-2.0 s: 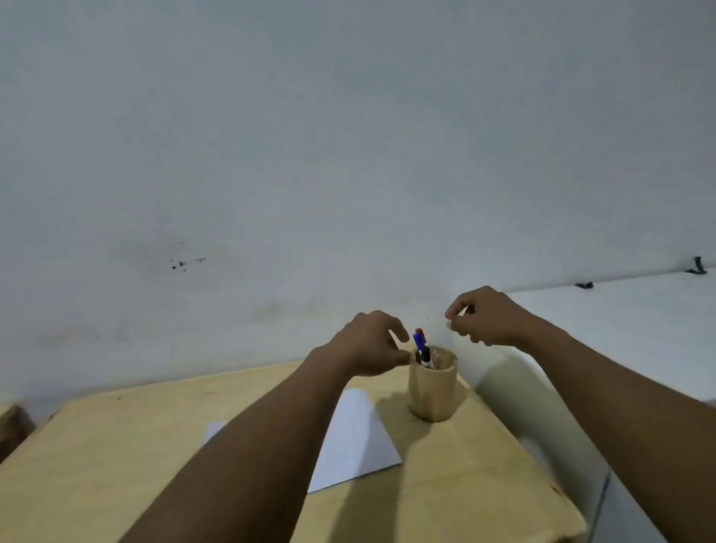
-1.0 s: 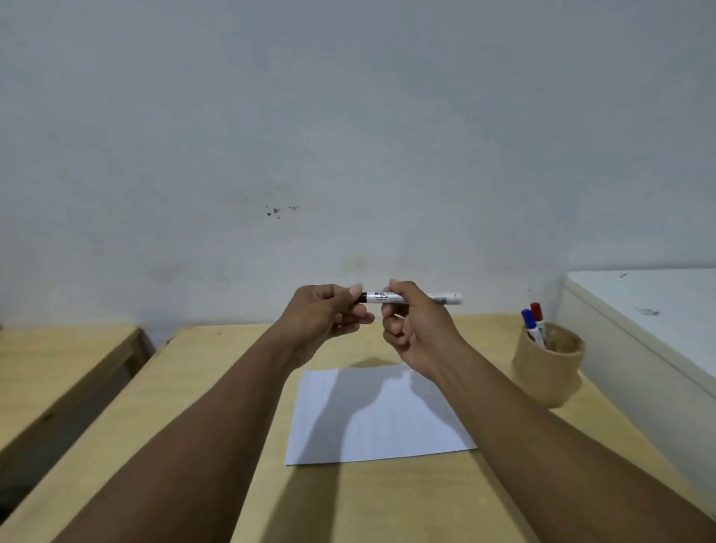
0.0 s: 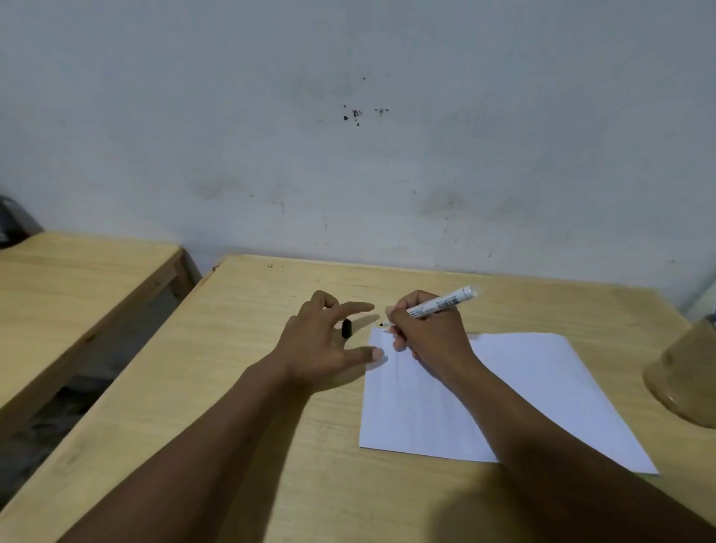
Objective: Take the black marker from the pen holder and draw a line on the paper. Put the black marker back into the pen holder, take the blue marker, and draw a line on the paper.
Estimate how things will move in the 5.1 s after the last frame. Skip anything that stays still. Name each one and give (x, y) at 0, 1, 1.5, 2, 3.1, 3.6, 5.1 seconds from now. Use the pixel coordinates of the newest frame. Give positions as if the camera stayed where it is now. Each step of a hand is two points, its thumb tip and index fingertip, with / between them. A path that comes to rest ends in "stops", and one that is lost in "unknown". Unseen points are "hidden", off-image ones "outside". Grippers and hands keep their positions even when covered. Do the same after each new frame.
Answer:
black marker: (431, 307) (422, 310) (479, 262) (581, 260) outside stops
blue marker: outside outside outside outside outside outside (424, 307)
left hand: (379, 351)/(373, 309) (382, 363)/(373, 322) (344, 305)/(351, 303) (495, 262)/(493, 265) outside outside/(711, 300) (374, 343)/(347, 321)
right hand: (389, 310)/(397, 317) (378, 315)/(388, 321) (447, 258)/(446, 260) (554, 252)/(550, 264) outside outside (388, 315)/(389, 320)

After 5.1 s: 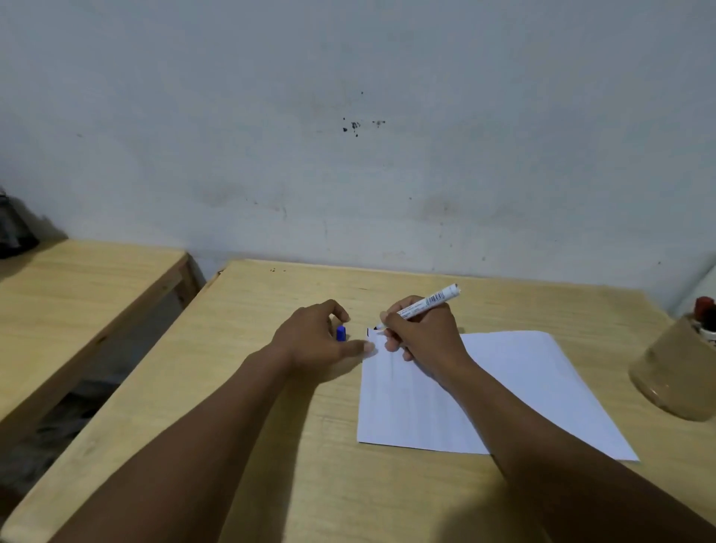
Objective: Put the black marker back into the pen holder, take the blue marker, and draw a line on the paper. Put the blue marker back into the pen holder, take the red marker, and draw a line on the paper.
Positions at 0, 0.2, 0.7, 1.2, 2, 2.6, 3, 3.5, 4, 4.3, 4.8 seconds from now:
blue marker: (420, 307) (414, 311) (412, 313) (480, 264) (710, 245) outside outside stops
red marker: (700, 310) (700, 310) (700, 310) (700, 310) (700, 310) (700, 310) (697, 320) (701, 323) (689, 265) (559, 235) (450, 269)
left hand: (372, 342)/(347, 322) (373, 349)/(348, 320) (376, 351)/(348, 321) (361, 280)/(356, 288) (625, 233)/(610, 251) outside/(708, 278) (713, 304)/(705, 309) (693, 311)/(712, 322) (679, 219)/(663, 230) (524, 202)/(523, 220) (350, 266)/(346, 293)
right hand: (386, 315)/(387, 320) (378, 320)/(384, 323) (375, 328)/(380, 330) (446, 260)/(445, 259) (661, 231)/(653, 246) outside outside outside outside (595, 205)/(539, 252) (448, 259)/(440, 269)

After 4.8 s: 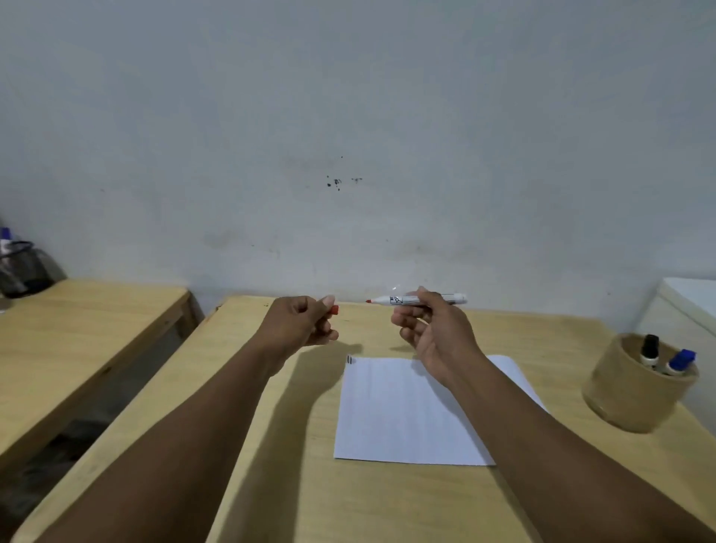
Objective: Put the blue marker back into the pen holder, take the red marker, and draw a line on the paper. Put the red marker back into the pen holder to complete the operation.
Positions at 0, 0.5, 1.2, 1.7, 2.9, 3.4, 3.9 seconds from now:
red marker: (417, 300) (412, 322) (392, 337) (396, 335) (554, 287) (605, 288) (632, 328)
left hand: (332, 299)/(328, 322) (334, 362)/(335, 362) (354, 374)/(337, 349) (354, 373)/(337, 349) (494, 275)/(496, 282) (561, 247)/(564, 255) (644, 307)/(628, 294)
right hand: (414, 291)/(407, 300) (392, 321)/(383, 324) (361, 348)/(365, 351) (365, 344)/(368, 348) (530, 272)/(522, 285) (664, 271)/(652, 291) (699, 302)/(683, 313)

